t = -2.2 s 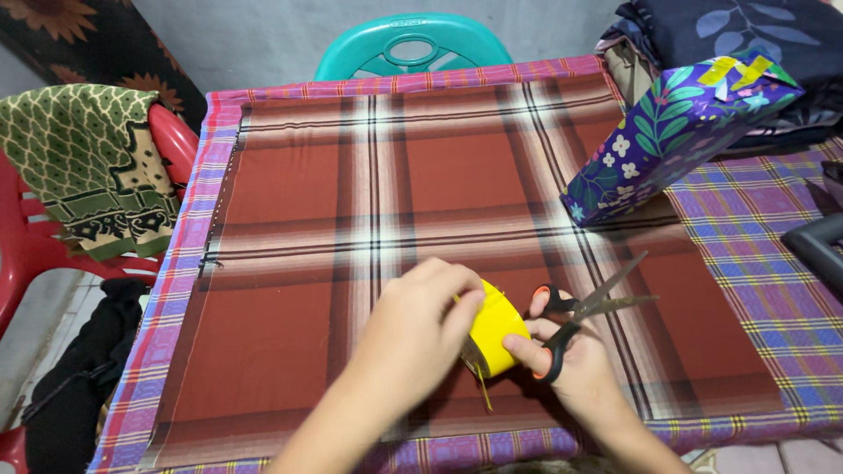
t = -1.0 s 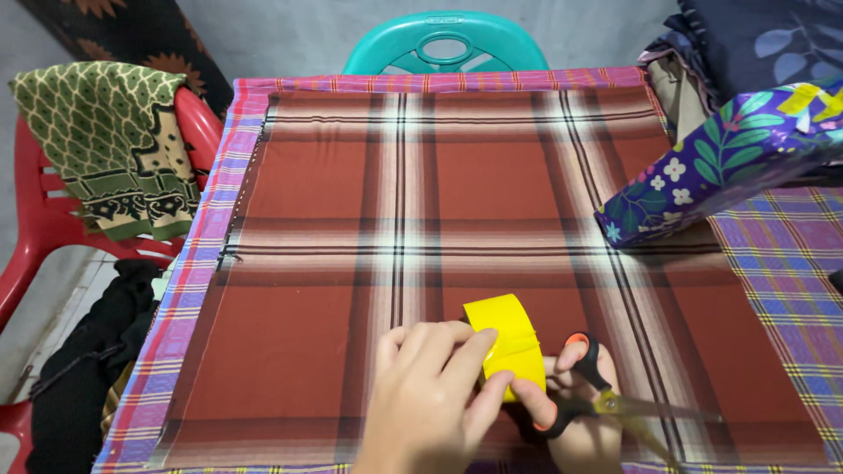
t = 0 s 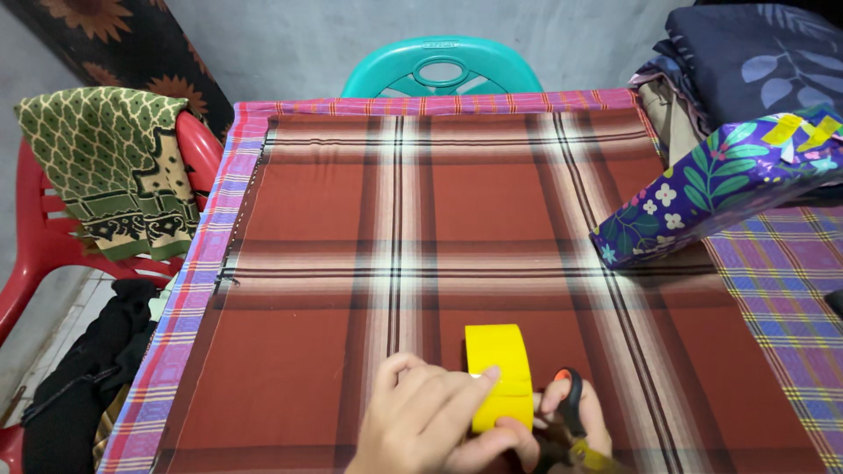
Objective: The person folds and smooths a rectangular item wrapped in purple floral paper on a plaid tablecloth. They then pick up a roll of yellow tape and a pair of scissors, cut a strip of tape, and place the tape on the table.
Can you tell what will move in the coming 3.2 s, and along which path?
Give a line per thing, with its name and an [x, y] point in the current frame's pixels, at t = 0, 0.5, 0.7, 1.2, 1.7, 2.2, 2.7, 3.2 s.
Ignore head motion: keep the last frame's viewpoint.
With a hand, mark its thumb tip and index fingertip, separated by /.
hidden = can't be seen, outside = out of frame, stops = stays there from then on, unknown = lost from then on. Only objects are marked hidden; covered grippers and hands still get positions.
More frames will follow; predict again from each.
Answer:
yellow tape roll: [499, 375] [509, 364] [513, 367] [504, 367] [512, 342] [520, 370] [536, 361] [542, 378]
black and orange scissors: [580, 450] [587, 397] [583, 396] [558, 376] [607, 314] [614, 367] [647, 352] [669, 338]
small yellow tape scrap: hidden hidden hidden hidden [485, 340] [472, 352] [225, 383] [405, 400]
left hand: [512, 423]/[487, 373] [502, 381]/[496, 368] [517, 381]/[506, 360] [505, 378]/[503, 368] [471, 346]/[498, 343] [462, 359]/[460, 353] [218, 387]/[214, 373] [389, 407]/[406, 406]
right hand: [525, 428]/[537, 396] [516, 398]/[550, 368] [512, 400]/[545, 371] [499, 390]/[537, 366] [543, 339]/[567, 324] [541, 381]/[569, 355] [550, 350]/[565, 332] [607, 353]/[594, 340]

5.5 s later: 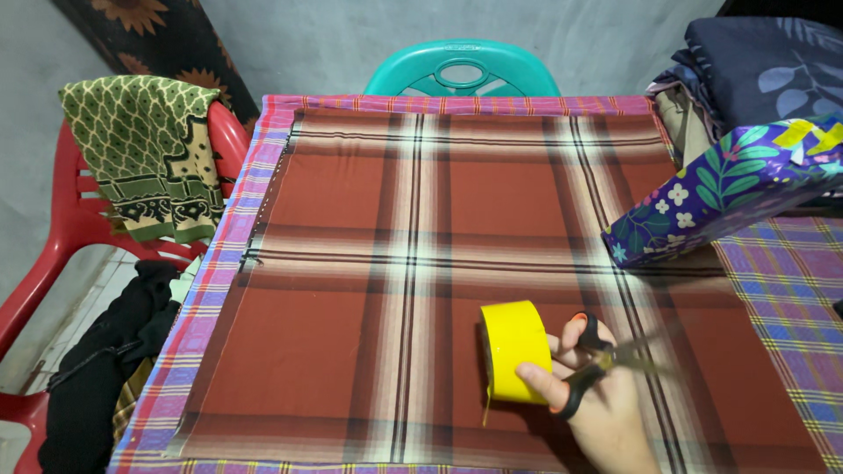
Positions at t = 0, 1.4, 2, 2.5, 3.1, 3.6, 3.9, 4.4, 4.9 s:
yellow tape roll: [515, 352] [534, 367] [533, 367] [532, 370] [533, 373] [531, 379] [535, 379] [535, 370] [523, 374]
black and orange scissors: [606, 358] [611, 326] [609, 328] [608, 333] [605, 335] [601, 340] [611, 337] [625, 333] [609, 349]
left hand: [141, 423]/[130, 408] [498, 379]/[498, 377] [503, 369]/[505, 358] [507, 364]/[530, 349] [520, 359]/[535, 344] [519, 361]/[520, 355] [522, 354]/[523, 347] [512, 331]/[518, 316] [509, 353]/[494, 346]
right hand: [531, 378]/[564, 350] [547, 380]/[559, 342] [548, 380]/[560, 341] [544, 386]/[562, 353] [546, 389]/[560, 355] [544, 394]/[561, 360] [549, 393]/[560, 354] [554, 385]/[571, 347] [528, 382]/[559, 358]

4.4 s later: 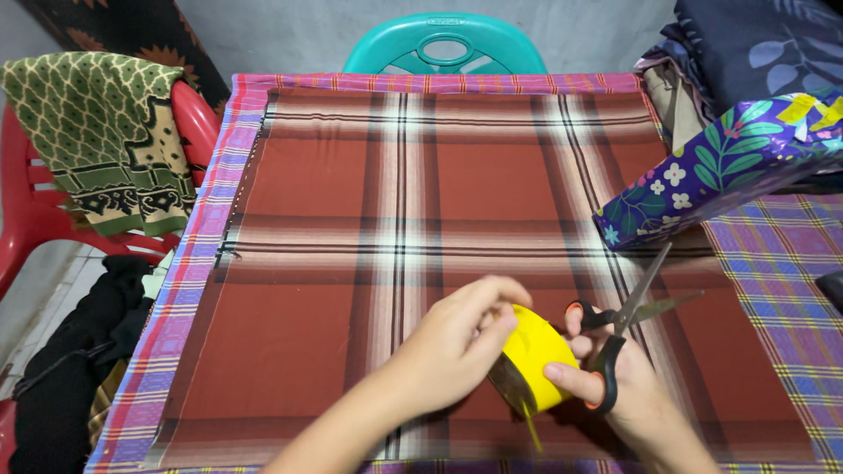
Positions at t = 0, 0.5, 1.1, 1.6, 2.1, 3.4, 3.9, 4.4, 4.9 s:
yellow tape roll: [531, 361] [519, 366] [516, 368] [520, 365] [532, 368] [518, 369] [524, 362] [519, 345] [510, 318]
black and orange scissors: [622, 320] [606, 338] [600, 356] [611, 345] [619, 340] [549, 331] [554, 318] [609, 319] [621, 346]
left hand: [509, 323]/[514, 307] [506, 347]/[490, 340] [489, 343]/[484, 338] [497, 340]/[490, 331] [511, 335]/[511, 329] [500, 336]/[487, 345] [495, 367]/[491, 362] [503, 345]/[506, 344] [471, 323]/[465, 319]
right hand: [550, 374]/[566, 334] [523, 373]/[555, 347] [518, 389]/[553, 360] [531, 376]/[558, 350] [636, 412]/[647, 338] [594, 368]/[607, 310] [594, 342]/[605, 299] [545, 361]/[547, 323] [539, 364]/[566, 333]

